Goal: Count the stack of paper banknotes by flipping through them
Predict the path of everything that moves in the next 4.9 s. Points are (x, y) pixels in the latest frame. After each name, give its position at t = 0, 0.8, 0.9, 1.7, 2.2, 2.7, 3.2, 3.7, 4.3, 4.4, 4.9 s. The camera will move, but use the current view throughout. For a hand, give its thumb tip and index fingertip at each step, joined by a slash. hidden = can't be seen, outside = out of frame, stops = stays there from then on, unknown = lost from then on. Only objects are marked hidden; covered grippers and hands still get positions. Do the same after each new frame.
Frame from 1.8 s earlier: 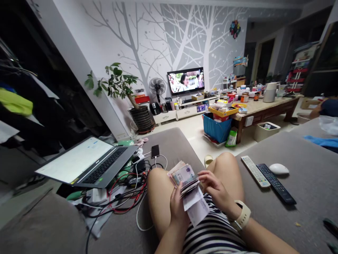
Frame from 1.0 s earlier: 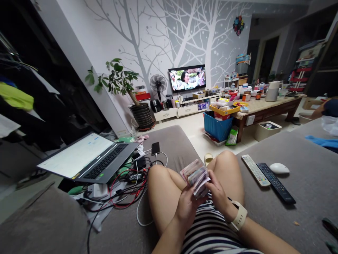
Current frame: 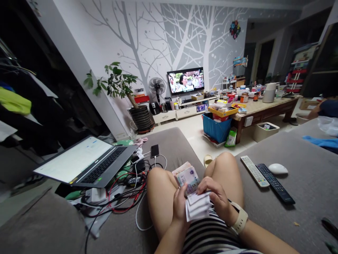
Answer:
stack of paper banknotes: (192, 190) (198, 197) (199, 198) (198, 196) (198, 196) (196, 196) (196, 197) (198, 194) (201, 196) stops
left hand: (188, 182)/(192, 182) (195, 186)/(197, 179) (195, 186)/(198, 180) (190, 182)/(196, 179) (189, 182)/(195, 179) (186, 182)/(192, 179) (188, 183)/(192, 179) (192, 180)/(194, 176) (194, 183)/(197, 179) (192, 182)/(195, 179) (191, 183)/(195, 181)
right hand: (210, 194)/(199, 196) (202, 180)/(207, 182) (202, 179)/(207, 183) (201, 183)/(205, 181) (201, 181)/(204, 185) (201, 183)/(201, 186) (201, 185)/(203, 190) (207, 180)/(207, 190) (204, 180)/(209, 185) (204, 181)/(208, 186) (205, 181)/(205, 186)

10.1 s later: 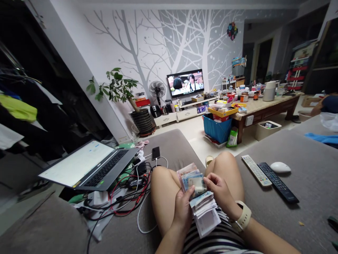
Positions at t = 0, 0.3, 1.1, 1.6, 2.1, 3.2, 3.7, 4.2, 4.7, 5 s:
left hand: (194, 186)/(197, 179) (190, 183)/(194, 179) (189, 184)/(193, 180) (194, 187)/(197, 181) (189, 183)/(193, 179) (192, 185)/(195, 180) (188, 184)/(192, 180) (188, 183)/(192, 179) (194, 186)/(195, 178) (188, 183)/(192, 179)

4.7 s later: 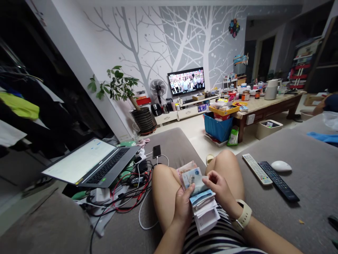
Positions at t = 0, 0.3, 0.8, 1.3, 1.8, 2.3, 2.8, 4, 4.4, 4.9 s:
left hand: (194, 183)/(195, 176) (188, 181)/(192, 177) (188, 181)/(191, 177) (193, 184)/(196, 180) (188, 181)/(193, 177) stops

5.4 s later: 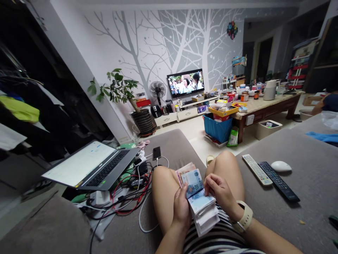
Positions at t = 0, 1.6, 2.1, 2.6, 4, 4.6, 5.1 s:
right hand: (206, 178)/(206, 187) (204, 180)/(205, 186) outside (256, 249)/(244, 241) (201, 182)/(206, 186) (201, 181)/(202, 184) (202, 181)/(202, 185)

